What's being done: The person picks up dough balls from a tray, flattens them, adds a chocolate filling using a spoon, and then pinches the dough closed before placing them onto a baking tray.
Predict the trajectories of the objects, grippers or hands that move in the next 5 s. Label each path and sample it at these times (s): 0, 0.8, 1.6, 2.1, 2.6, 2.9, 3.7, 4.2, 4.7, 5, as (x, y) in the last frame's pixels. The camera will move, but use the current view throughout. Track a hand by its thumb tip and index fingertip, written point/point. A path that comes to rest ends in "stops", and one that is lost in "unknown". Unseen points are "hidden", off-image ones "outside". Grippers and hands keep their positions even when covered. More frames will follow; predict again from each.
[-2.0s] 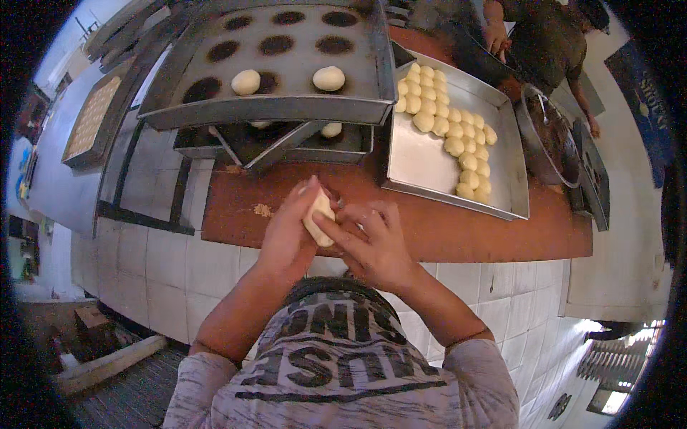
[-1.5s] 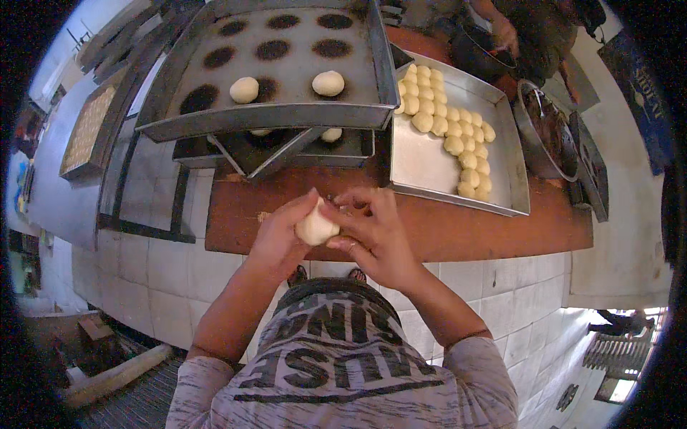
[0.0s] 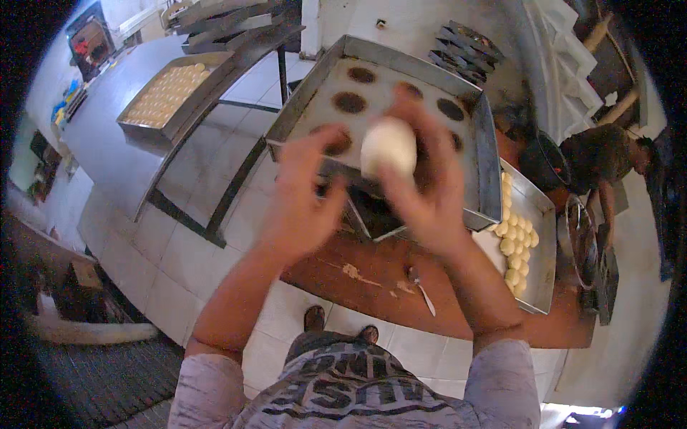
metal spoon: (421, 290) (421, 290) (421, 290) (406, 289) (522, 279) (539, 273) (574, 258) (424, 286) (414, 287) hidden
pale dough ball: (389, 151) (334, 146) (335, 136) (335, 129) stops
pale dough ball: (514, 262) (514, 262) (461, 275) (352, 274) (428, 289) (451, 280) (459, 269) (396, 273) (389, 256) (442, 291)
left hand: (332, 179)/(333, 144) (321, 149)/(332, 135) (422, 289)/(432, 259) (353, 283)/(364, 268) (432, 277)/(426, 277) (455, 284)/(448, 278) (460, 274)/(456, 260) (397, 276)/(396, 268) (373, 270)/(380, 251) (430, 312)/(434, 278)
right hand: (382, 169)/(402, 107) (460, 270)/(456, 265) (472, 289)/(481, 268) (409, 306)/(413, 298) (523, 298)/(519, 292) (586, 272)/(585, 270) (571, 273)/(569, 269) (427, 303)/(421, 296) (422, 311)/(421, 291) (446, 299)/(455, 274)

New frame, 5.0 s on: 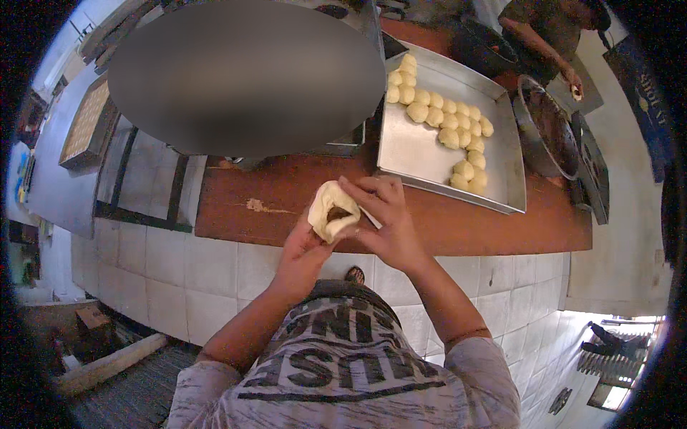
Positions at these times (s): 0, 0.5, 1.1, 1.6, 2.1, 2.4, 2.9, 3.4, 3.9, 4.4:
metal spoon: hidden hidden hidden (357, 198) (357, 198) (357, 198) (357, 198) (357, 198) (354, 203) (363, 215)
pale dough ball: (334, 211) (303, 215) (343, 222) (361, 231) (334, 219) (302, 193) outside (329, 28) (332, 41) hidden
left hand: (331, 240)/(328, 198) (301, 190)/(310, 193) (339, 209)/(346, 214) (348, 199)/(367, 211) (292, 187)/(345, 155) (345, 195)/(322, 175) (234, 96)/(233, 75) (306, 29)/(325, 16) (333, 53)/(339, 34) (418, 57)/(426, 41)
right hand: (349, 220)/(349, 186) (327, 230)/(319, 211) (353, 219)/(348, 206) (368, 219)/(364, 206) (355, 219)/(357, 214) (340, 208)/(337, 183) outside (419, 93)/(414, 82) (363, 225)/(367, 204) (370, 237)/(374, 224)

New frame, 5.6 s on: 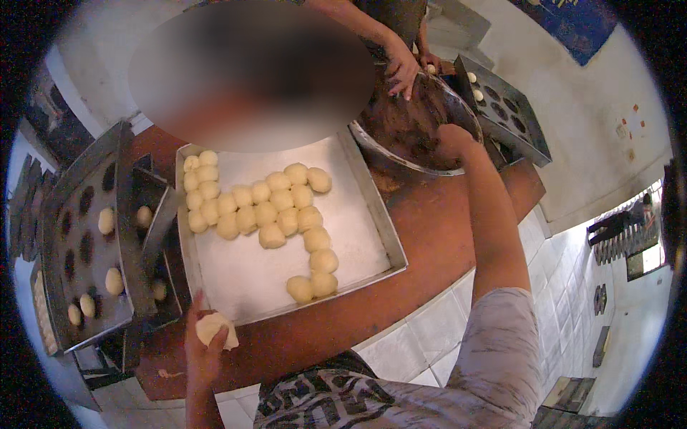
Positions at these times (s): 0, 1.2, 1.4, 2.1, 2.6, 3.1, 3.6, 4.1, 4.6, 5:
metal spoon: hidden (198, 364) (213, 354) hidden hidden hidden hidden hidden (229, 369) (229, 369)
pale dough ball: (216, 330) (175, 363) (182, 360) (199, 386) (211, 391) (208, 395) (180, 400) (125, 393) (68, 262) (92, 238)
left hand: (217, 324)/(212, 308) (177, 371)/(177, 354) (183, 375)/(181, 351) (196, 387)/(194, 362) (195, 381)/(213, 368) (186, 370)/(218, 366) (201, 409)/(182, 368) (139, 388)/(121, 378) (55, 311)/(50, 294) (92, 251)/(92, 218)
right hand: (439, 143)/(440, 141) (215, 381)/(204, 365) (242, 373)/(214, 362) (223, 398)/(203, 386) (214, 394)/(210, 381) (219, 396)/(211, 390) (190, 396)/(186, 392) (136, 402)/(100, 389) (65, 242)/(55, 220) (200, 366)/(195, 352)

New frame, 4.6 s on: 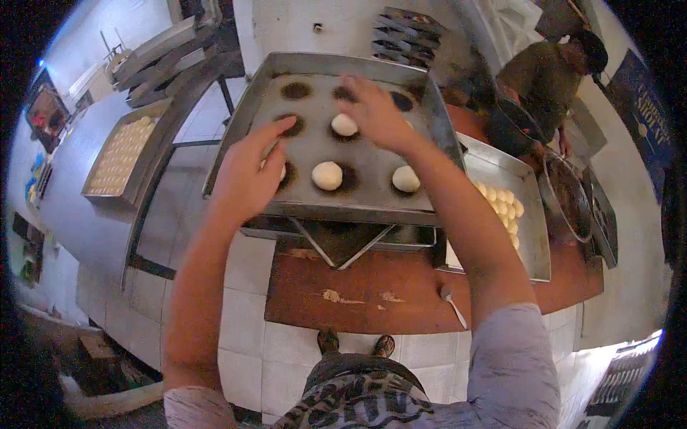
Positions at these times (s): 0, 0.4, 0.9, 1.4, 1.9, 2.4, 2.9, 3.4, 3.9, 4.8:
metal spoon: (453, 305) (453, 305) (439, 303) (545, 261) (560, 247) (574, 232) (428, 287) (427, 293) hidden hidden
pale dough ball: (499, 265) (499, 265) (499, 265) (491, 268) (463, 253) (471, 259) (408, 297) (417, 286) (454, 307) (442, 311)
left hand: (286, 144)/(292, 125) (331, 141)/(344, 116) (495, 247)/(496, 240) (492, 266)/(500, 247) (463, 252)/(461, 244) (475, 271)/(474, 253) (407, 294)/(408, 282) (404, 298)/(408, 285) (447, 328)/(446, 290) (441, 289)/(450, 294)
right hand: (352, 106)/(354, 81) (476, 282)/(473, 271) (443, 314)/(448, 303) (547, 271)/(545, 265) (573, 225)/(571, 225) (576, 241)/(571, 240) (433, 295)/(426, 288) (436, 317)/(434, 299) (460, 318)/(469, 287) (463, 316)/(463, 308)

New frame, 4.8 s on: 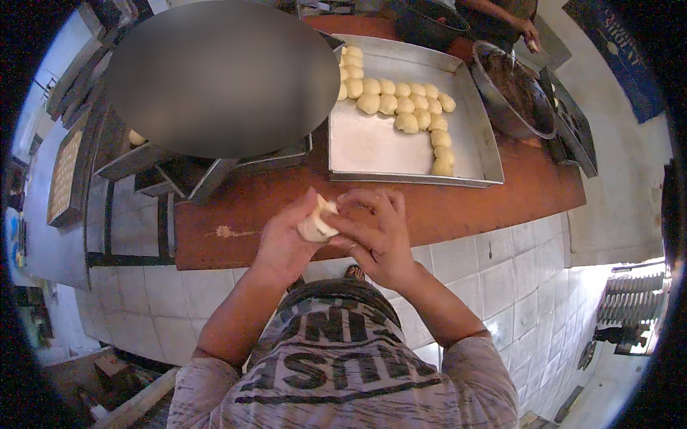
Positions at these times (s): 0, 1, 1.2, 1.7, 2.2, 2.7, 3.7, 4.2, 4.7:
metal spoon: hidden (380, 211) (380, 211) (380, 211) (380, 211) (365, 204) (532, 118) (529, 121) (416, 166)
pale dough ball: (319, 221) (293, 215) (274, 215) (115, 65) (158, 84) (148, 90) (157, 84) stops
pale dough ball: (443, 167) (443, 167) (443, 167) (443, 167) (443, 167) (443, 167) (437, 176) (378, 124) (335, 198)
left hand: (310, 194)/(335, 200) (339, 222)/(316, 179) (303, 217)/(278, 194) (114, 155)/(96, 137) (139, 80)/(146, 75) (155, 75)/(156, 50) (427, 181)/(446, 177) (377, 118)/(383, 125) (334, 198)/(335, 177)
right hand: (345, 225)/(343, 214) (316, 214)/(311, 209) (306, 218)/(297, 189) (110, 74)/(116, 39) (150, 16)/(157, 2) (379, 227)/(383, 201) (538, 125)/(537, 125) (537, 129)/(534, 129) (415, 191)/(414, 181)

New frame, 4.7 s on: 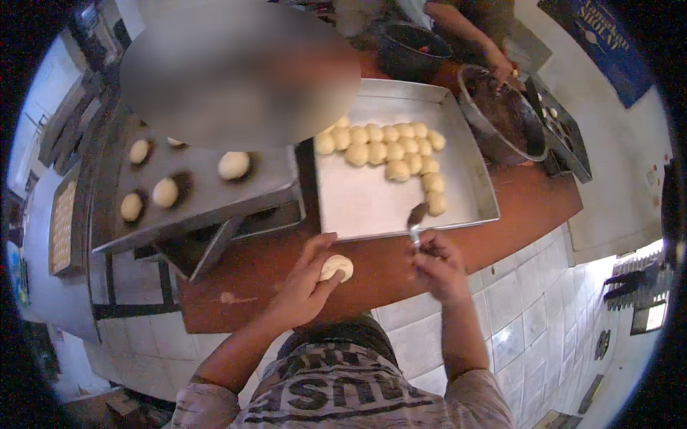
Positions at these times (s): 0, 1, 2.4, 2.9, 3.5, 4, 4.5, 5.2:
metal spoon: (415, 233) (332, 287) (364, 263) stops
pale dough ball: (336, 268) (276, 280) (336, 316) (313, 338) (285, 290) (253, 227) (255, 73) (237, 75)
left hand: (335, 268)/(334, 247) (266, 302)/(268, 278) (329, 302)/(338, 300) (277, 290)/(341, 271) (325, 290)/(303, 270) (252, 294)/(235, 283) (234, 295)/(217, 284) (234, 295)/(218, 286)
right hand: (415, 256)/(414, 245) (358, 309)/(341, 288) (341, 311)/(337, 300) (327, 350)/(327, 345) (326, 295)/(317, 275) (251, 239)/(223, 207) (246, 85)/(247, 67) (312, 45)/(311, 37)

